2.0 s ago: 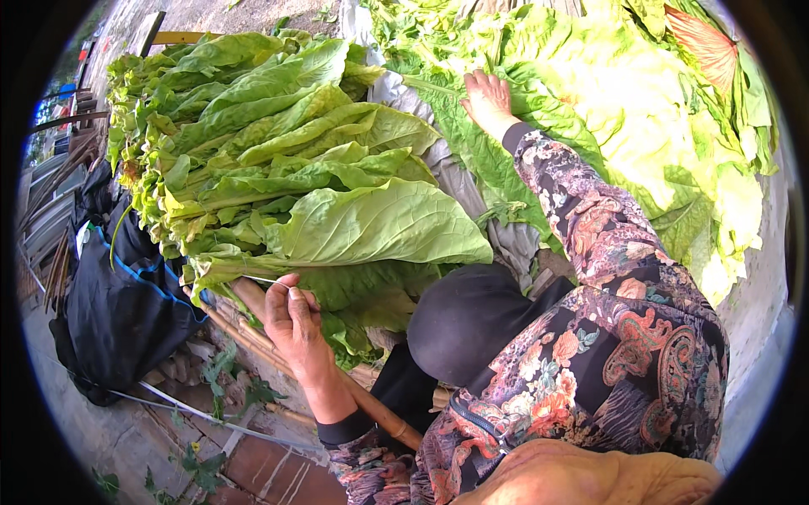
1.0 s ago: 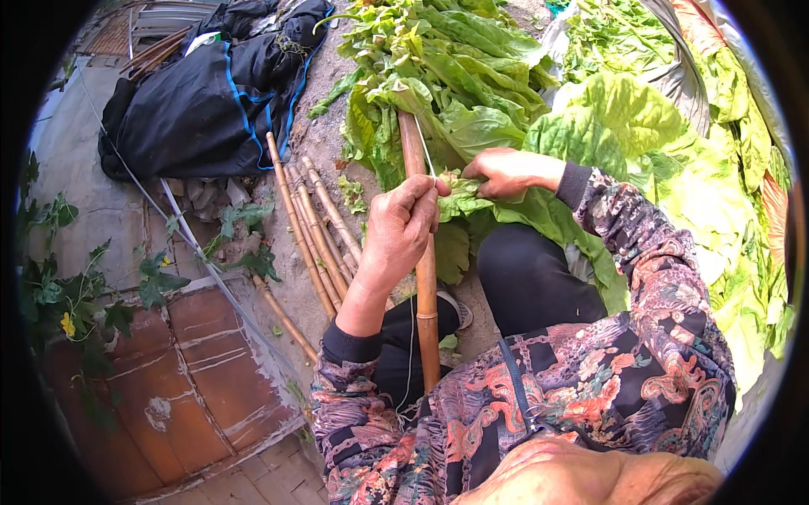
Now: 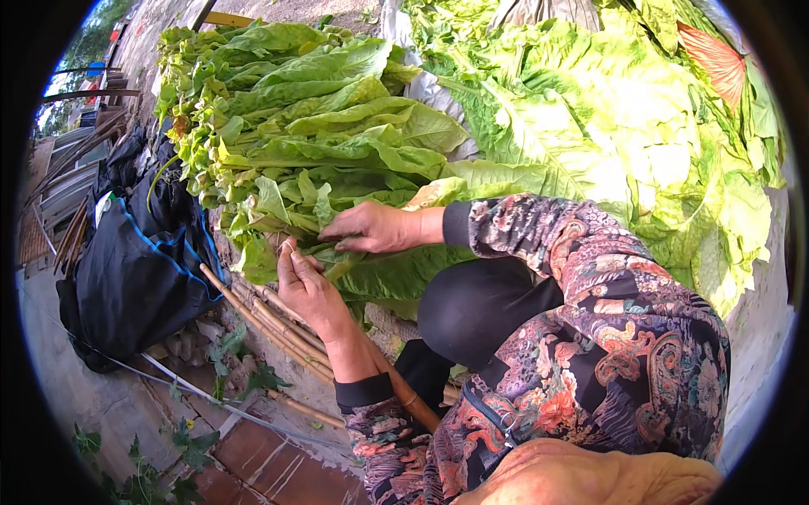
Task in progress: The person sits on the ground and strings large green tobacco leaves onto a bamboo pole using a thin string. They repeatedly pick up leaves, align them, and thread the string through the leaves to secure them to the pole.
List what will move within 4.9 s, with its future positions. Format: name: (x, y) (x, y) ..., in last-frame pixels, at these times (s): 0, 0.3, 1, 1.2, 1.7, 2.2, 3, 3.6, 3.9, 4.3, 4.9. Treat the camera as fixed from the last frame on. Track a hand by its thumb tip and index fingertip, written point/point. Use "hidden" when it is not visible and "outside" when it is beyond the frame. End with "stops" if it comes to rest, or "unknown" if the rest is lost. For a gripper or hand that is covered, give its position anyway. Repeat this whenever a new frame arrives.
thin white string: (288, 247) (286, 247) (281, 251) (286, 247) (291, 232) (302, 221) (300, 257) (296, 271) (295, 275) (333, 259) (359, 279)
tobacco leaf bunch with brown patch: (423, 221) (406, 229) (406, 229) (406, 229) (406, 229) hidden hidden hidden hidden hidden hidden
bunch of green tobacco leaves: (556, 145) (556, 145) (549, 140) (547, 140) (545, 208) (362, 312) (420, 293) (320, 202) (368, 216) (376, 211) (384, 206)
bunch of green tobacco leaves: hidden hidden hidden hidden hidden hidden hidden hidden hidden (532, 142) (523, 121)
left hand: (295, 252)/(292, 239) (296, 258)/(288, 243) (297, 260)/(283, 247) (300, 255)/(286, 244) (320, 221)/(323, 216) (361, 215)/(362, 207) (371, 246)/(360, 242) (261, 229)/(268, 230) (300, 274)/(304, 275) (352, 273)/(354, 273) (377, 283)/(381, 279)
right hand: (343, 250)/(325, 238) (496, 101)/(500, 93) (514, 84)/(530, 75) (511, 81)/(519, 60) (505, 69)/(461, 43) (296, 180)/(283, 155) (419, 269)/(395, 239) (311, 213)/(295, 196) (324, 238)/(309, 193) (355, 230)/(342, 214) (482, 94)/(485, 79)

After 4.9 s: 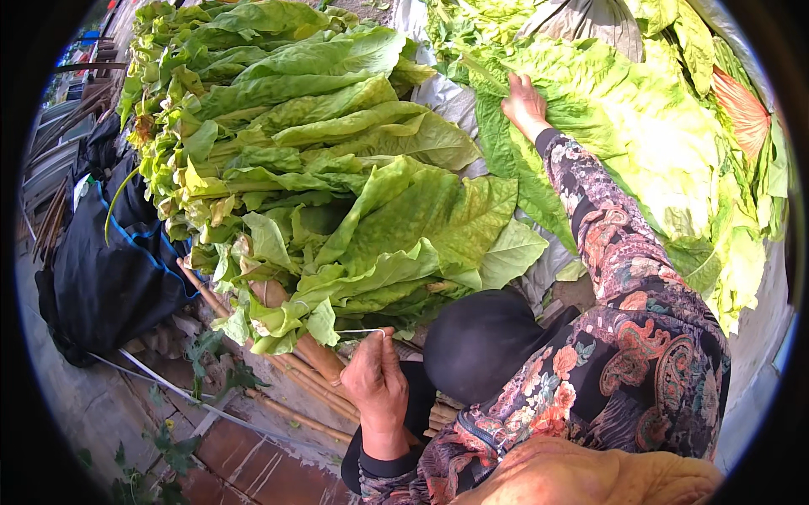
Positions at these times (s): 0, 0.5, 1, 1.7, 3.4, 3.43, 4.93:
thin white string: (359, 331) (325, 291) (329, 352) (308, 380) (259, 290) (253, 286) (296, 297)
bunch of green tobacco leaves: (556, 139) (500, 258) (488, 473) (427, 504) (343, 314) (342, 305) (419, 305)
bunch of green tobacco leaves: hidden hidden hidden hidden (568, 290) (568, 290) (572, 139)
left hand: (381, 337)/(385, 331) (410, 310)/(366, 263) (436, 363)/(410, 356) (389, 395)/(351, 381) (252, 298)/(253, 282) (242, 296)/(247, 283) (347, 306)/(328, 291)
right hand: (507, 97)/(513, 80) (491, 209)/(480, 189) (455, 315)/(427, 292) (442, 403)/(391, 353) (320, 271)/(307, 260) (310, 262)/(300, 252) (529, 121)/(525, 103)

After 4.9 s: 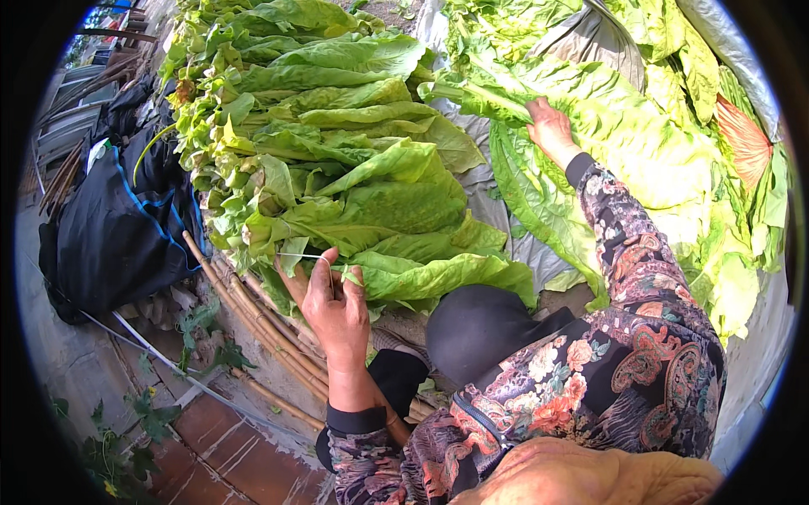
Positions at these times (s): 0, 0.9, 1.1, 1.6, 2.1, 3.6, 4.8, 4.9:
thin white string: (301, 256) (282, 277) (285, 260) (291, 272) hidden hidden hidden hidden
bunch of green tobacco leaves: (569, 145) (427, 320) (436, 316) (457, 234) (358, 213) (383, 249) stops
left hand: (349, 269)/(332, 256) (338, 301)/(315, 267) (345, 286)/(292, 244) (318, 289)/(321, 288) (295, 234)/(302, 228) (295, 337)/(278, 326) (301, 344)/(280, 329) (301, 343)/(280, 328)
right hand: (529, 127)/(527, 111) (412, 273)/(392, 238) (405, 288)/(395, 238) (398, 191)/(386, 175) (338, 225)/(318, 205) (494, 96)/(497, 86) (509, 95)/(512, 89) (511, 91)/(510, 89)

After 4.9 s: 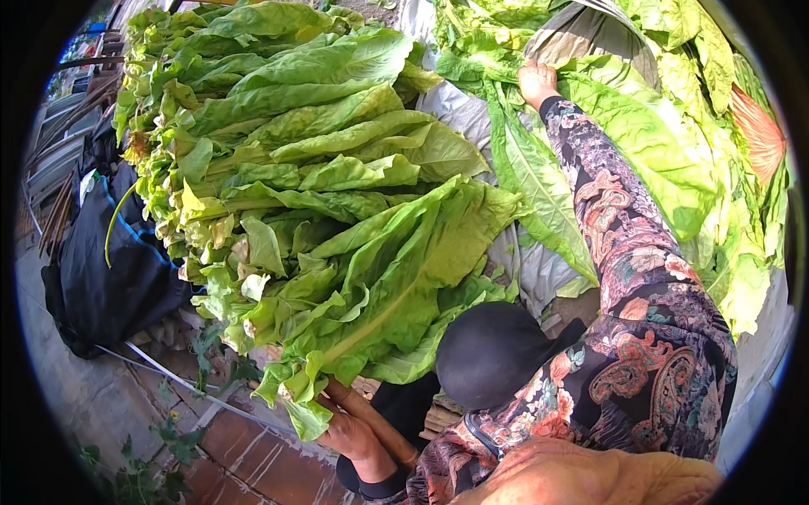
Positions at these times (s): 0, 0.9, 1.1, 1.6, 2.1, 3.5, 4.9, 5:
thin white string: hidden hidden hidden (322, 388) (341, 357) (318, 381) (323, 379) (336, 389)
bunch of green tobacco leaves: (607, 126) (430, 413) (425, 409) (467, 342) (368, 342) (453, 353) stops
bunch of green tobacco leaves: hidden hidden hidden hidden (572, 177) (572, 177) (576, 258) (537, 301)
left hand: (317, 395)/(292, 380) (312, 357)/(323, 332) (322, 358)/(339, 335) (331, 398)/(337, 388) (347, 378)/(350, 368) (355, 376)/(354, 366) (368, 382)/(365, 374) (390, 398)/(389, 390)
right hand: (522, 80)/(519, 78) (438, 343)/(398, 313) (438, 348)/(396, 305) (455, 320)/(430, 298) (344, 305)/(337, 291) (402, 303)/(395, 293) (532, 223)/(513, 190) (510, 266)/(468, 243)

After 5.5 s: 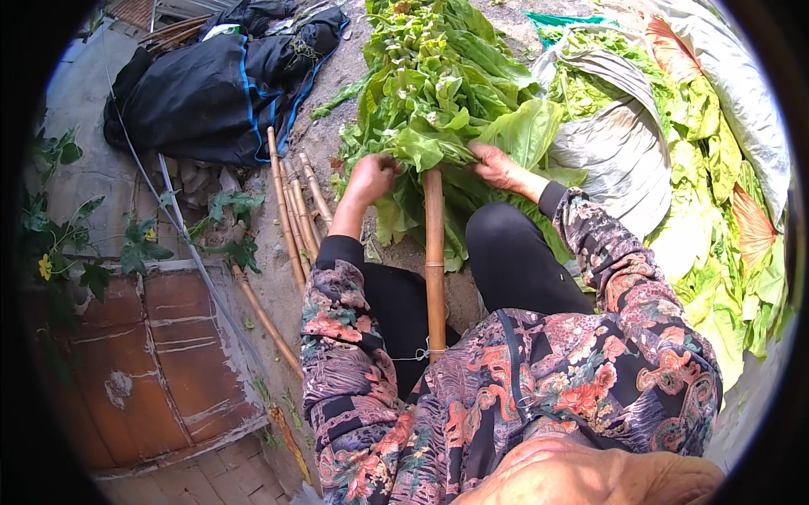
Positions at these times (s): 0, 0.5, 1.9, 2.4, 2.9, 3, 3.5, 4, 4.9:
bamboo pole strung with leaves: (434, 227) (434, 227) (421, 211) (438, 201) (444, 198) (446, 184) (423, 193) (421, 192) (452, 204)
bunch of green tobacco leaves: (499, 141) (519, 170) (514, 166) stops
grey-white woven sack: (607, 158) (607, 158) (605, 154) (611, 152) (624, 210) (628, 199) (616, 214) (622, 271) (645, 454)
left hand: (389, 173)/(399, 167) (409, 157)/(405, 145) (428, 223)/(422, 221) (443, 218)/(437, 217) (452, 194)/(445, 201) (454, 175)/(446, 182) (422, 181)/(418, 185) (410, 179)/(412, 181) (427, 188)/(429, 190)
right hand: (471, 168)/(458, 154) (461, 165)/(459, 156) (588, 208)/(588, 222) (584, 200)/(583, 206) (628, 233)/(625, 229) (626, 212)/(624, 209) (684, 188)/(684, 192) (622, 152)/(619, 150) (688, 360)/(685, 359)

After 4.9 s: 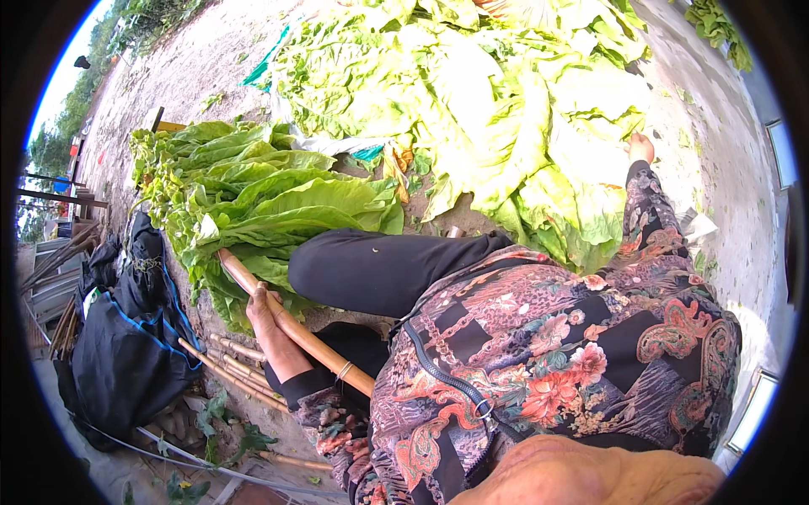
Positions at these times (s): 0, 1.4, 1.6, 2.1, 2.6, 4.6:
bamboo pole strung with leaves: (259, 293) (204, 293) stops
yellow-green tobacco leaf bunch: (594, 158) (371, 170) (342, 221) (303, 218) (316, 223) (339, 200)
left hand: (259, 291)/(267, 287) (257, 234)/(250, 233) (264, 223)/(265, 217) (223, 245)/(232, 231) (266, 241)/(254, 239) (253, 240)/(229, 232)
right hand: (633, 130)/(631, 132) (419, 174)/(416, 167) (415, 193)/(404, 192) (297, 205)/(282, 199) (311, 232)/(289, 222) (385, 153)/(384, 145)

